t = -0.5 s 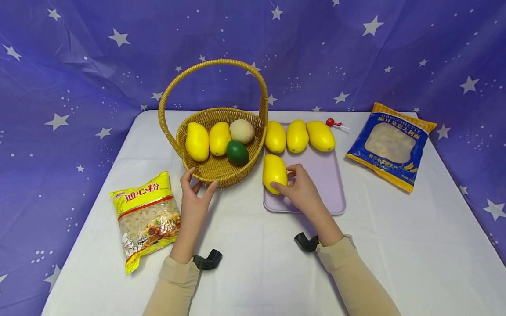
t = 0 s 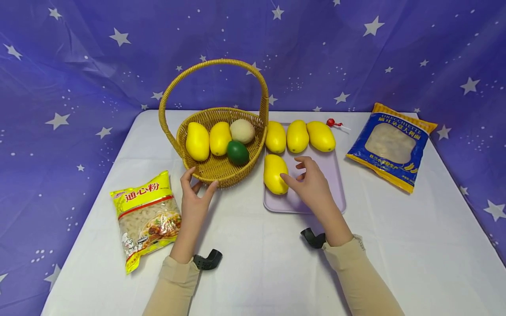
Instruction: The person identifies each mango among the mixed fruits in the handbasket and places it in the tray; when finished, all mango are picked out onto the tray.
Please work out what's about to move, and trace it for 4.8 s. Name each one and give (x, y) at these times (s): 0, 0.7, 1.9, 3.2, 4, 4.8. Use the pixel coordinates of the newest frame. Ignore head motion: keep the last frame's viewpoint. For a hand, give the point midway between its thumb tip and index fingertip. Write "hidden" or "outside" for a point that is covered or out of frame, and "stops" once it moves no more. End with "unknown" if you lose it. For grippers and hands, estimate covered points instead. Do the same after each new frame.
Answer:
right hand: (288, 168) (259, 152) (199, 151) (200, 143) stops

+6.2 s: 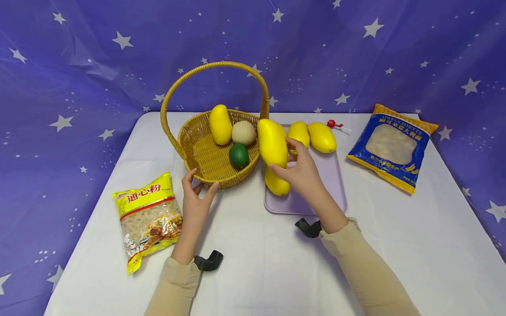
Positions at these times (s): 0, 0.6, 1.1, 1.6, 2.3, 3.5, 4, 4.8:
yellow mango: (272, 145) (309, 169) (307, 174) (301, 171) (297, 161) stops
right hand: (277, 152) (315, 176) (311, 180) (303, 177) (309, 172) (231, 114) (223, 112) (219, 114)

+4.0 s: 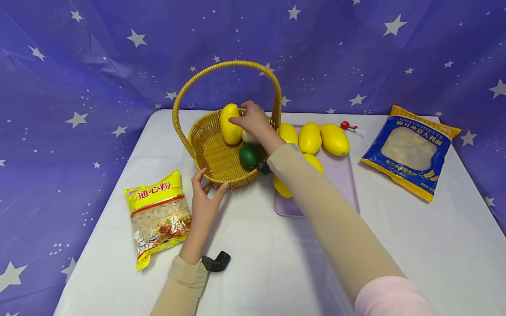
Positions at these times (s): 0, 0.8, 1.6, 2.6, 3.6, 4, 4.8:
yellow mango: (231, 124) (230, 124) (227, 125) (226, 119) (265, 134) (301, 154) (344, 177)
right hand: (234, 111) (230, 113) (226, 119) (224, 112) (267, 124) (301, 145) (349, 168)

